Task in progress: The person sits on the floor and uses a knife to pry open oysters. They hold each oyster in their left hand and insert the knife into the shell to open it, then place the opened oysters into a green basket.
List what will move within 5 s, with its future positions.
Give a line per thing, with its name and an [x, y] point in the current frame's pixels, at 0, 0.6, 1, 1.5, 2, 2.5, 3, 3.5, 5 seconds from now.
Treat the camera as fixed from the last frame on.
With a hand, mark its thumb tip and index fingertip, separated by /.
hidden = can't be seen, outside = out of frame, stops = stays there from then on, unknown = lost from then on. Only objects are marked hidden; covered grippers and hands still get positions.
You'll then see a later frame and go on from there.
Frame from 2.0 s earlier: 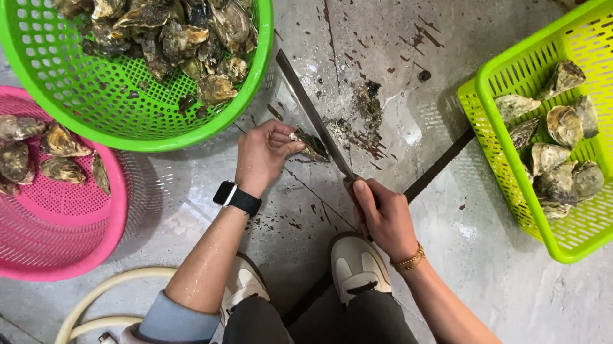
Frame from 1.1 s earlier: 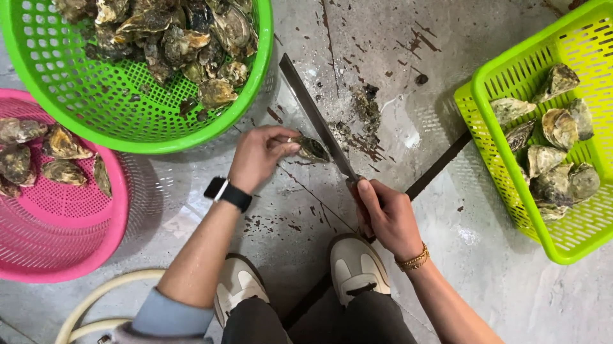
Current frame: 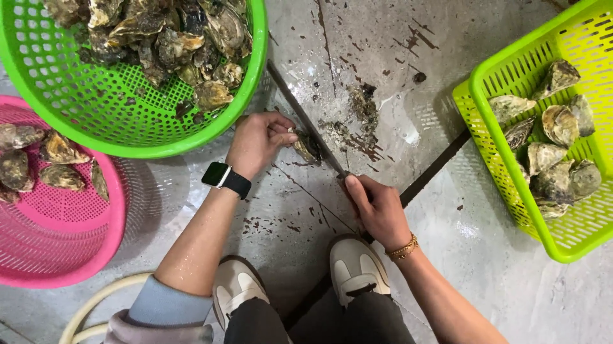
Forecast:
long cleaver knife: [314, 136] [321, 140] [320, 136] [320, 133] [323, 131] [324, 127] [323, 133] stops
dark mottled oyster: [306, 146] [304, 156] [301, 150] [306, 158] [315, 162] [320, 159] [318, 161] [319, 164] [320, 166]
left hand: [302, 141]/[294, 131] [294, 165]/[279, 154] [292, 164]/[279, 159] [303, 179]/[294, 150] [320, 182]/[305, 148] [329, 178]/[313, 144] [328, 178]/[313, 144] [323, 179]/[311, 146] [322, 178]/[312, 141]
right hand: [349, 178]/[353, 207] [357, 189]/[355, 220] [355, 186]/[353, 215] [355, 185]/[352, 215] [362, 185]/[352, 218] [362, 189]/[352, 222] [356, 188]/[347, 218] [356, 184]/[350, 218] [358, 188]/[352, 222]

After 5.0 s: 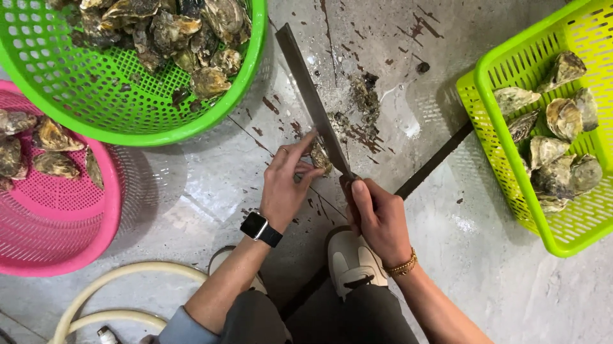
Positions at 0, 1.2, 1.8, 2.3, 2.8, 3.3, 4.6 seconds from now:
long cleaver knife: [323, 122] [330, 111] [327, 120] [333, 114] [325, 115] [348, 115] [322, 153]
left hand: [321, 170]/[312, 132] [327, 169]/[312, 139] [325, 172]/[308, 151] [324, 171]/[308, 151] [319, 168]/[305, 140] [324, 173]/[307, 125] [311, 157]/[305, 155]
right hand: [358, 180]/[351, 214] [365, 178]/[353, 211] [361, 180]/[356, 211] [370, 178]/[360, 213] [362, 176]/[353, 215] [382, 178]/[368, 215] [359, 205]/[366, 207]

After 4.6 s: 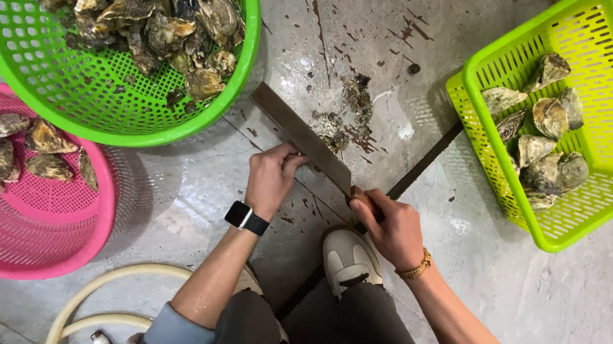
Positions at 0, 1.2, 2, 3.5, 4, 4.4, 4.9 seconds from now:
long cleaver knife: [317, 153] [329, 120] [327, 128] [319, 129] [327, 123] [338, 128] [344, 131]
dark mottled oyster: [312, 161] [334, 155] [327, 155] [319, 155] [317, 153] [297, 142] [37, 155]
left hand: [306, 157]/[301, 155] [326, 160]/[323, 150] [317, 153]/[312, 142] [312, 177]/[306, 150] [314, 174]/[305, 154] [282, 169]/[274, 153] [187, 90]/[187, 67]
right hand: [354, 204]/[361, 206] [368, 177]/[359, 192] [367, 183]/[361, 196] [354, 177]/[352, 201] [358, 172]/[355, 207] [369, 171]/[363, 214] [376, 168]/[363, 215]

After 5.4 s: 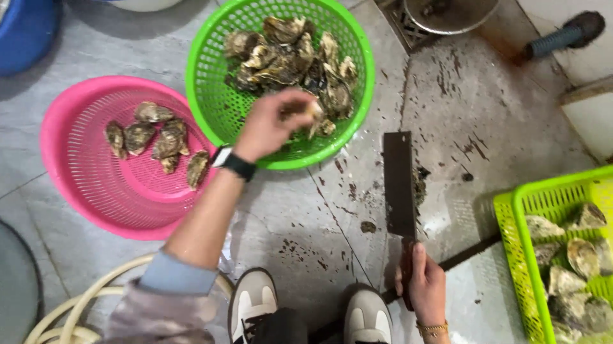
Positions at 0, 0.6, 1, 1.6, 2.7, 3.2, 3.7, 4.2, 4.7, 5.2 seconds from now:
long cleaver knife: [401, 201] [401, 194] [403, 196] [405, 194] [415, 184] [406, 183] [408, 190] [415, 187] [399, 197] [395, 187]
small yellowish oyster: [308, 112] [370, 212] [360, 197] [367, 200] [375, 207] [367, 198] [367, 194] [377, 207] [369, 203] [370, 202]
left hand: [312, 118]/[316, 103] [366, 212]/[366, 184] [364, 198]/[376, 182] [368, 206]/[366, 197] [376, 212]/[374, 205] [374, 205]/[371, 189] [378, 203]/[371, 176] [382, 217]/[382, 187] [380, 223]/[368, 192] [382, 219]/[368, 196]
right hand: [419, 244]/[399, 283] [418, 244]/[402, 276] [421, 244]/[405, 278] [419, 244]/[404, 276] [432, 238]/[414, 269] [423, 239]/[407, 268] [424, 245]/[409, 274] [430, 245]/[411, 271] [414, 254]/[397, 273] [412, 243]/[399, 265]

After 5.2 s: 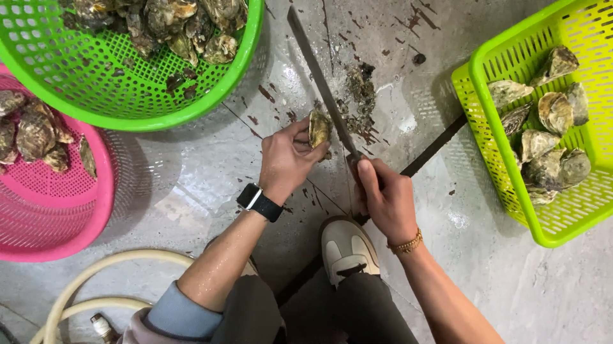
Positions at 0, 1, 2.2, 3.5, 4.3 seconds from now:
long cleaver knife: [329, 101] [333, 98] [330, 102] [322, 113] [334, 96]
left hand: [328, 144]/[307, 123] [318, 148]/[303, 115] [332, 160]/[307, 131] [312, 148]/[307, 136] [315, 140]/[306, 115]
right hand: [364, 162]/[357, 190] [366, 160]/[355, 196] [368, 168]/[357, 193] [352, 175]/[345, 191] [369, 160]/[357, 197]

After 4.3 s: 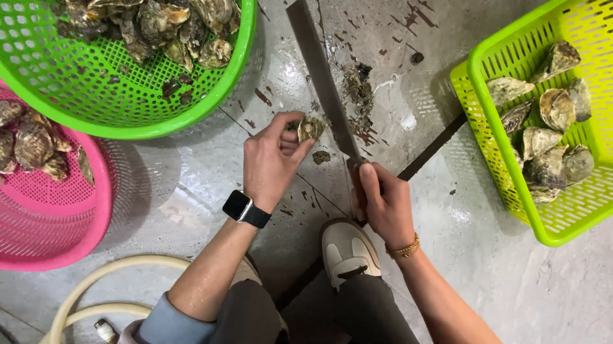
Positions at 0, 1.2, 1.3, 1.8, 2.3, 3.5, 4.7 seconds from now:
long cleaver knife: [329, 99] [317, 91] [316, 87] [320, 89] [317, 104] [333, 91] [324, 100]
left hand: [312, 143]/[301, 118] [304, 143]/[306, 142] [303, 142]/[306, 142] [305, 140]/[300, 139] [307, 148]/[294, 149] [305, 140]/[296, 147] [308, 151]/[298, 153]
right hand: [366, 163]/[355, 200] [354, 157]/[344, 184] [356, 156]/[346, 181] [354, 162]/[342, 185] [348, 164]/[341, 179] [362, 151]/[352, 188] [349, 156]/[344, 171]

